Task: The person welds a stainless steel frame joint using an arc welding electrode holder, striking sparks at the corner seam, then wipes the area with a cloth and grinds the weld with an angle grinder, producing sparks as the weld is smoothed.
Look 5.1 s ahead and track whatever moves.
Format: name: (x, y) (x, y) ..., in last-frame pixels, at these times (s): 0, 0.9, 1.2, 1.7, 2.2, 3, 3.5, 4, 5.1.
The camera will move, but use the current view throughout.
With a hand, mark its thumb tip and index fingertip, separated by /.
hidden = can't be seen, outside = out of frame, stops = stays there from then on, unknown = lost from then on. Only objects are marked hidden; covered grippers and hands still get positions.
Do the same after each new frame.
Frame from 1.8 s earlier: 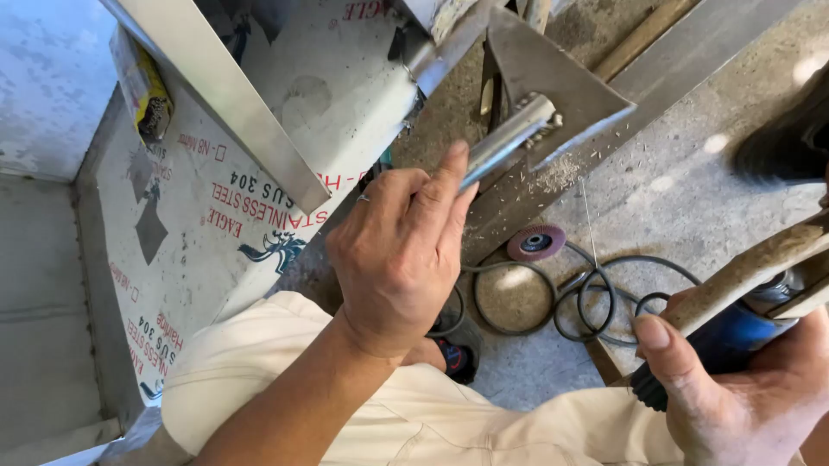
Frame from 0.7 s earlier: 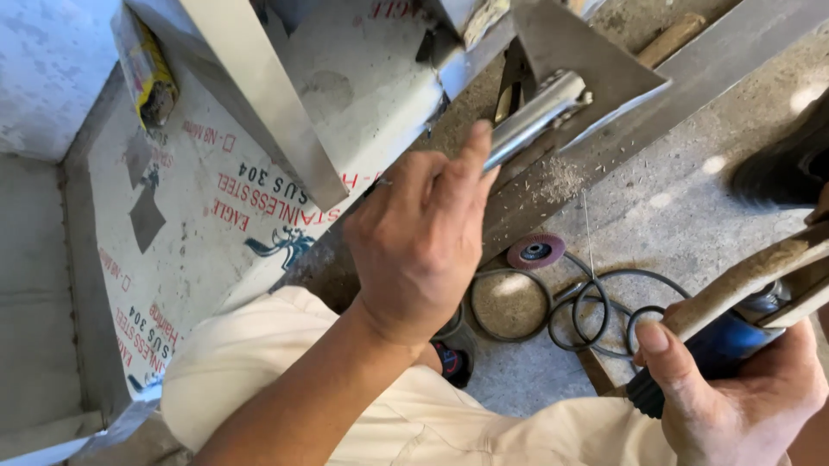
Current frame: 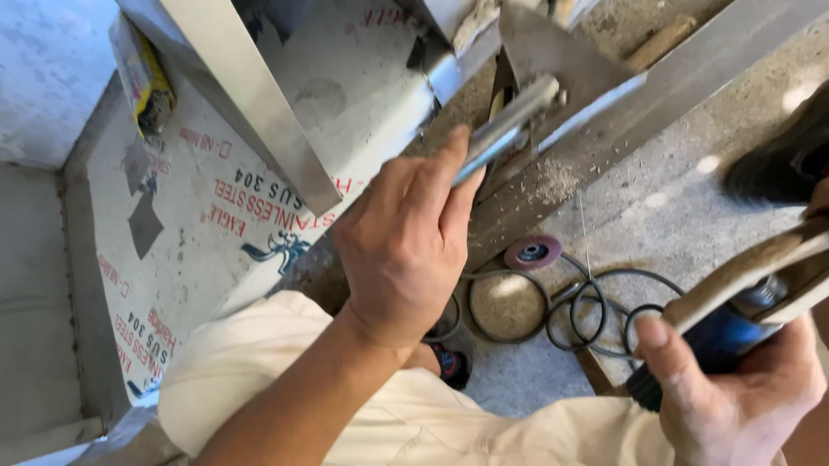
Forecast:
steel chipping hammer with triangular blade: (528, 104) (445, 87) (436, 79) (418, 51) (416, 64) (409, 62) (417, 69) (411, 50) (457, 79)
blue-handled welding electrode holder: (749, 300) (642, 170) (575, 225) (575, 225) (575, 225) (575, 225) (575, 225) (575, 225) (642, 207)
small dark metal punch: hidden hidden hidden (546, 239) (563, 22) (538, 26) hidden hidden hidden
left hand: (483, 186)/(461, 130) (426, 159)/(393, 129) (421, 165)/(386, 133) (420, 106)/(384, 64) (413, 126)/(380, 102) (412, 119)/(380, 92) (420, 129)/(391, 101) (407, 129)/(380, 99) (436, 165)/(410, 139)
right hand: (652, 318)/(706, 323) (579, 268)/(584, 259) (541, 321)/(549, 320) (530, 240)/(546, 238) (573, 32)/(573, 20) (561, 46)/(554, 37) (581, 3)/(562, 26) (534, 29)/(536, 43) (614, 220)/(643, 222)

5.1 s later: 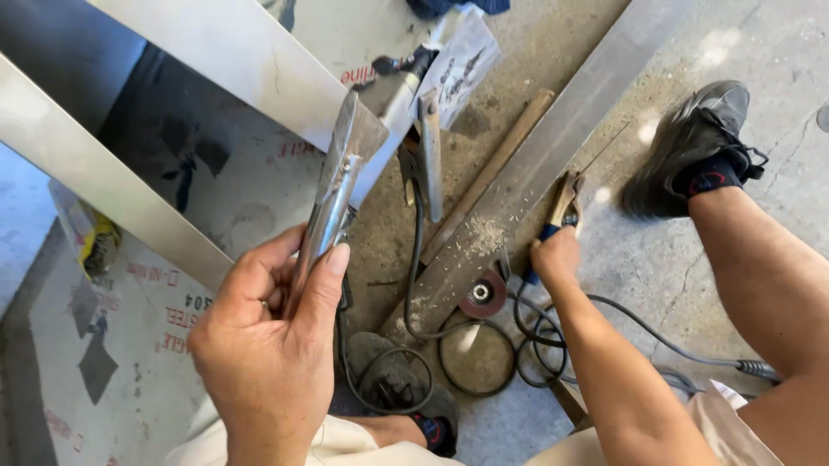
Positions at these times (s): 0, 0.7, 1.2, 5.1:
steel chipping hammer with triangular blade: (339, 181) (410, 261) (437, 285) (459, 296)
blue-handled welding electrode holder: (557, 223) (543, 289) (496, 273) (573, 303)
left hand: (336, 252)/(311, 234) (405, 301)/(383, 274) (450, 314)/(463, 333) (475, 349)/(481, 330)
right hand: (537, 239)/(561, 236) (554, 315)/(554, 303) (508, 294)/(507, 302) (588, 317)/(570, 293)

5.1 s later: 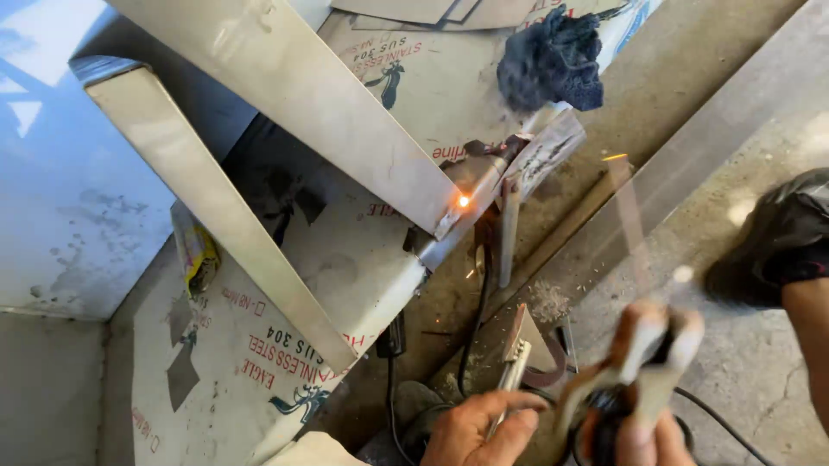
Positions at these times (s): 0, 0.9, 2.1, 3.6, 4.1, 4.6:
steel chipping hammer with triangular blade: (514, 362) (498, 312) (511, 233) (503, 224) (500, 232) (507, 227)
blue-handled welding electrode holder: (641, 395) (612, 254) (597, 239) stops
left hand: (525, 423)/(533, 404) (486, 367)/(476, 343) (525, 416)/(486, 376) unknown
right hand: (657, 416)/(639, 383) (596, 269)/(615, 266) (501, 269)/(519, 230) (500, 266)/(514, 223) (498, 267)/(513, 227) (507, 264)/(525, 225)

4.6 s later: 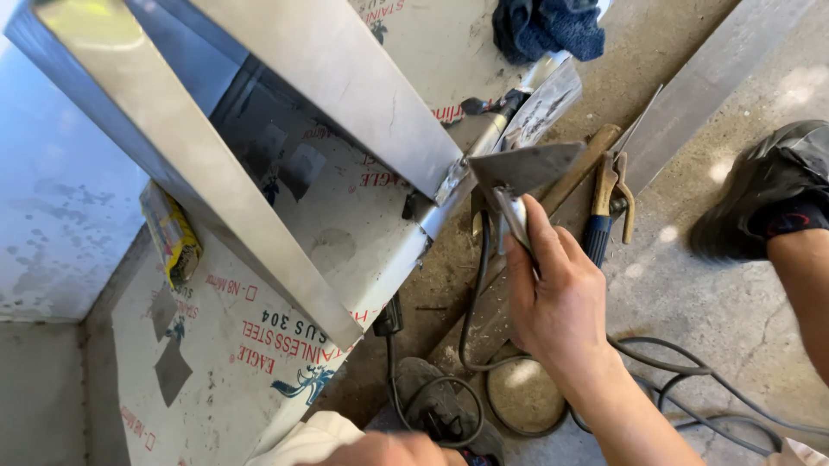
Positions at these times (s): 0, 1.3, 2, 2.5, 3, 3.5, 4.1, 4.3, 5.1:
steel chipping hammer with triangular blade: (510, 201) (497, 243) (657, 241) outside (801, 211) (587, 153) (505, 226) (478, 270) (491, 240)
small dark metal punch: hidden hidden hidden hidden (566, 284) (470, 194) (443, 193) stops
left hand: (424, 456)/(422, 465) (509, 404)/(461, 394) (470, 380)/(472, 381) (544, 304)/(547, 315) (579, 299)/(571, 296) (479, 210)/(492, 201) (435, 189)/(457, 190) (427, 190)/(443, 193) (436, 194)/(449, 193)
right hand: (513, 240)/(530, 198) (505, 272)/(510, 274) (638, 241)/(635, 250) (765, 257)/(745, 260) (728, 214)/(708, 223) (593, 226)/(598, 216) (519, 257)/(525, 259) (491, 267)/(506, 256) (499, 253)/(512, 264)

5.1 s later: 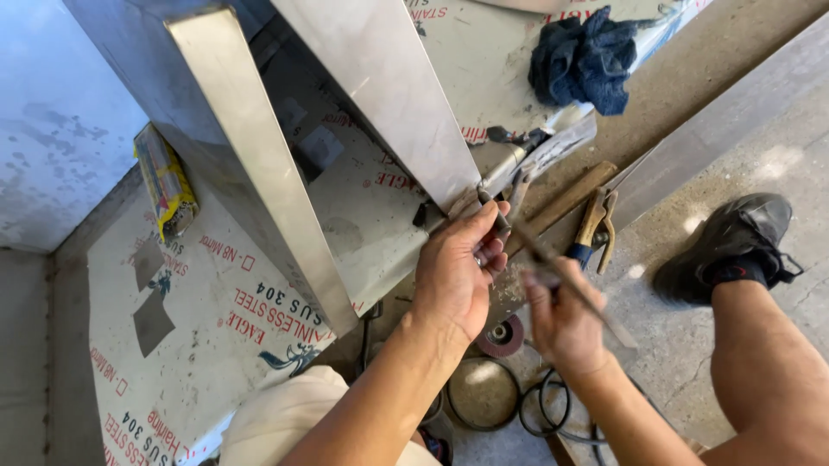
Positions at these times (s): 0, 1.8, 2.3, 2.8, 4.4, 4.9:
steel chipping hammer with triangular blade: (551, 272) (648, 336) stops
blue-handled welding electrode holder: (586, 237) (718, 296) (592, 344) (570, 318) (545, 364) (538, 360)
right hand: (529, 274)/(537, 286) (729, 294)/(718, 286) (533, 368)/(586, 370) (513, 343)/(573, 336) (531, 391)/(551, 374) (523, 398)/(546, 374)

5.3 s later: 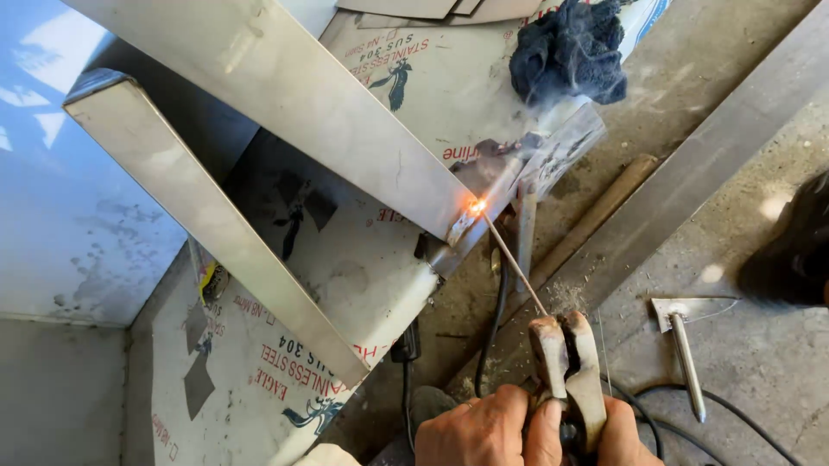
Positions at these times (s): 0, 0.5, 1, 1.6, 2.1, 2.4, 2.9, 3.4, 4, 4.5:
blue-handled welding electrode holder: (570, 388) (567, 388) (565, 390) (567, 388) (569, 389) (571, 389) (574, 390) (558, 400) (562, 398) (552, 386)
left hand: (553, 411)/(518, 426) (548, 407)/(516, 425) (547, 408)/(516, 426) (549, 409)/(516, 426) (547, 399)/(517, 415) (546, 396)/(517, 414) (560, 415)/(523, 425) (547, 425)/(520, 431) (552, 428)/(525, 426) (543, 416)/(511, 420)
right hand: (571, 421)/(568, 420) (560, 409)/(578, 401) (561, 414)/(578, 402) (558, 396)/(571, 396) unknown

